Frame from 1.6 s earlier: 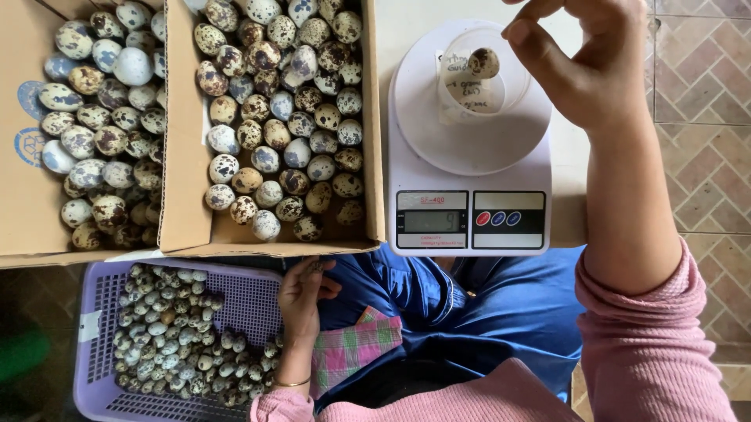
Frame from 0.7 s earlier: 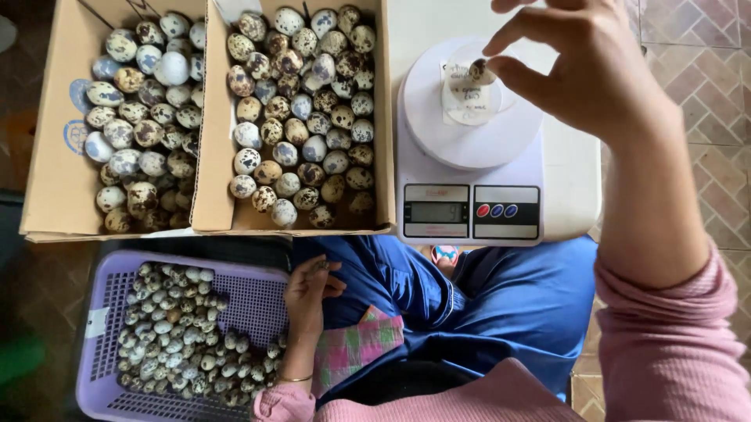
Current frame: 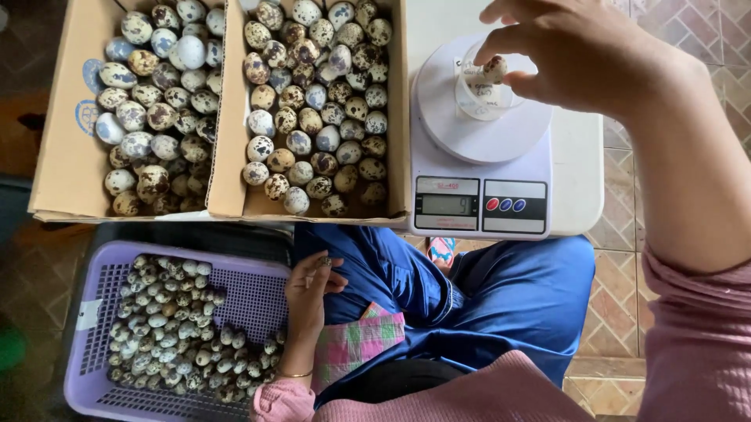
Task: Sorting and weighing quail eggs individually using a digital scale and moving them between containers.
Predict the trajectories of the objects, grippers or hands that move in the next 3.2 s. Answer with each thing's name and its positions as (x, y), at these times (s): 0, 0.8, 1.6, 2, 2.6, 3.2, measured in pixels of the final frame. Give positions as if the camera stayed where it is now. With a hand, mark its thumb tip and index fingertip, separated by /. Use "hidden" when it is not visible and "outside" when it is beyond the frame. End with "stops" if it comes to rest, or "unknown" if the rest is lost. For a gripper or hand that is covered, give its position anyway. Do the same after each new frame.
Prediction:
brown speckled quail egg: (494, 69) (464, 32) (168, 159) hidden hidden hidden
dark brown speckled quail egg: (322, 265) (331, 257) (347, 249) (353, 257) (484, 143) (468, 80)
left hand: (326, 268)/(327, 253) (324, 268)/(325, 252) (325, 271)/(322, 257) (317, 294)/(311, 265) (295, 310)/(283, 289) (206, 347)/(190, 343)
right hand: (509, 77)/(489, 59) (462, 43)/(464, 18) (189, 154)/(166, 149) (216, 244)/(213, 258) (474, 189)/(463, 170) (473, 93)/(471, 70)

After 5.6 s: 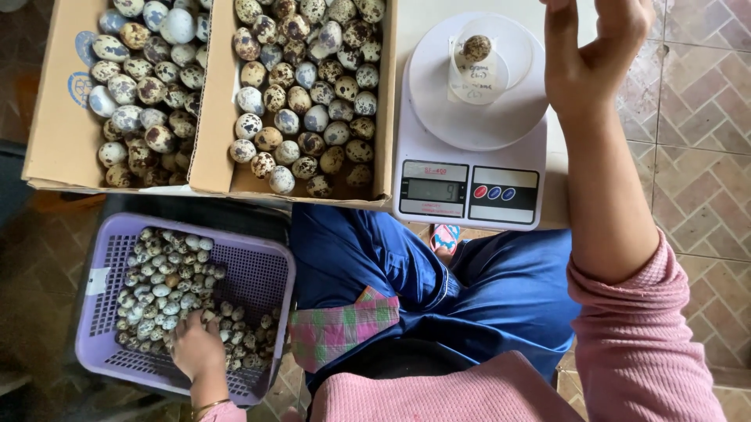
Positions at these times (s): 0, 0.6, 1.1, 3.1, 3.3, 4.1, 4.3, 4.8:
left hand: (211, 322)/(201, 315) (213, 316)/(202, 308) (218, 299)/(216, 294) (244, 287)/(260, 271) (241, 283)/(254, 266) (251, 276)/(254, 264) (248, 275)/(252, 267) (254, 270)/(254, 265)

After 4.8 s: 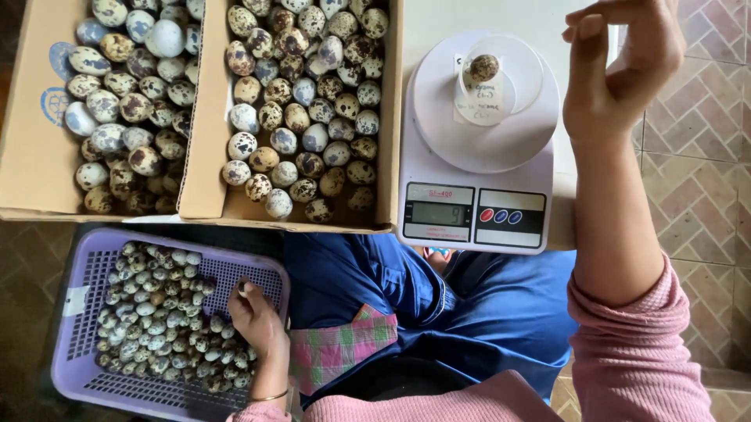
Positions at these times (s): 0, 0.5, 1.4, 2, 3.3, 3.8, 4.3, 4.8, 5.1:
dark brown speckled quail egg: (483, 68) (483, 68) (483, 68) (492, 60) (153, 158) hidden hidden hidden hidden
cream quail egg with dark blotches: (244, 288) (244, 288) (242, 286) (242, 291) (247, 291) (468, 46) (495, 89) (489, 82) (489, 82)
right hand: (590, 17)/(583, 25) (597, 16)/(589, 30) (502, 52)/(516, 49) (493, 57)/(525, 49) (177, 158)/(152, 144) (457, 71)/(469, 34) (493, 93)/(502, 70) unknown

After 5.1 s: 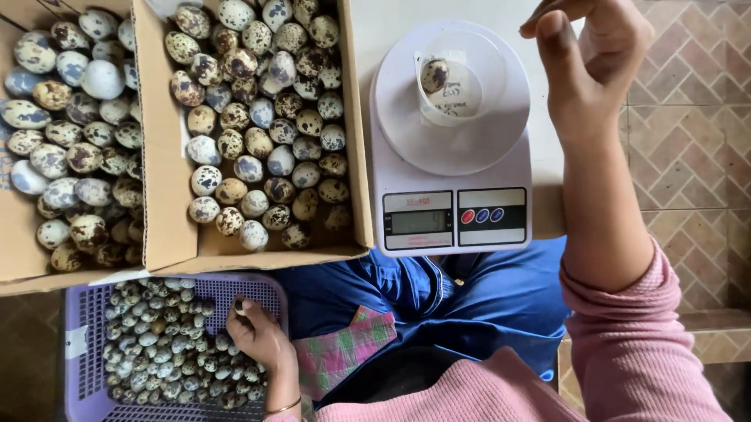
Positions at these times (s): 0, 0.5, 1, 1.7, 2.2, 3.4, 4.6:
cream quail egg with dark blotches: (434, 75) (434, 75) (434, 75) (434, 75) (423, 69) hidden (5, 81)
beige quail egg with a large dark patch: (239, 307) (242, 306) (242, 306) (226, 320) (232, 234) (282, 240) (243, 245)
left hand: (247, 303)/(247, 299) (248, 304)/(252, 303) (247, 304)/(249, 299) (241, 311)/(212, 302) (269, 219)/(209, 202) (305, 209)/(221, 224) (256, 217)/(182, 235)
right hand: (547, 16)/(538, 26) (550, 23)/(541, 34) (550, 25)/(540, 45) (505, 32)/(505, 45) (433, 62)/(449, 60) unknown

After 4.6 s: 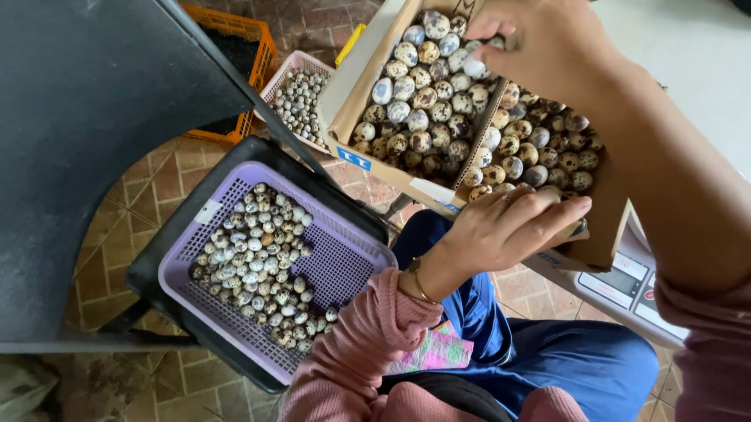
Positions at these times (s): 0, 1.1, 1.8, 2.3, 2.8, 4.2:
beige quail egg with a large dark patch: (575, 226) (565, 226) (561, 223) (544, 214) (647, 199) outside
pale blue finely speckled quail egg: hidden hidden hidden hidden (534, 227) (590, 204)
left hand: (572, 215)/(578, 195) (568, 219)/(572, 195) (574, 225)/(576, 186) (568, 232)/(556, 201) (563, 225)/(561, 195) (613, 223)/(601, 183)

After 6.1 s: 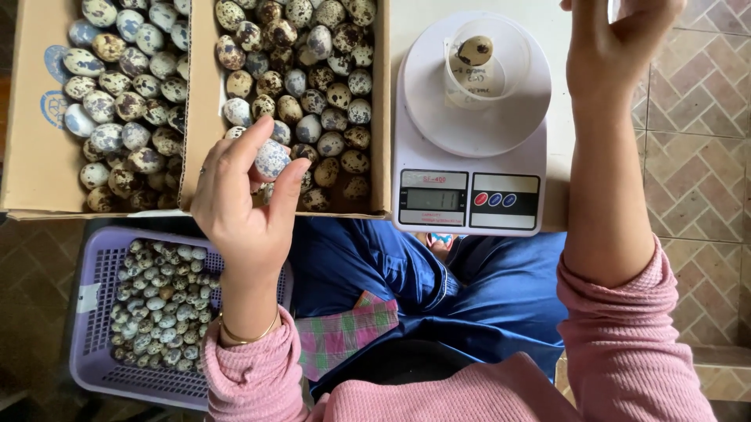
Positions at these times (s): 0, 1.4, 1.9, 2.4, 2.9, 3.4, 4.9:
beige quail egg with a large dark patch: (475, 50) (475, 50) (475, 50) (475, 50) (475, 50) (472, 65) hidden
pale blue finely speckled quail egg: (270, 159) (273, 169) (273, 171) (273, 170) (270, 177) (273, 176) (276, 174)
whitish spotted quail egg: (270, 191) (265, 207) (264, 209) (265, 208) (263, 215) stops
left hand: (308, 155)/(265, 121) (308, 161)/(270, 133) (310, 164)/(270, 136) (308, 164)/(272, 136) (311, 168)/(267, 140) (313, 171)/(266, 140) (311, 167)/(233, 139)
right hand: outside outside outside (514, 27)/(527, 16) (473, 59)/(511, 40) (470, 60)/(503, 38) (266, 193)/(273, 169)

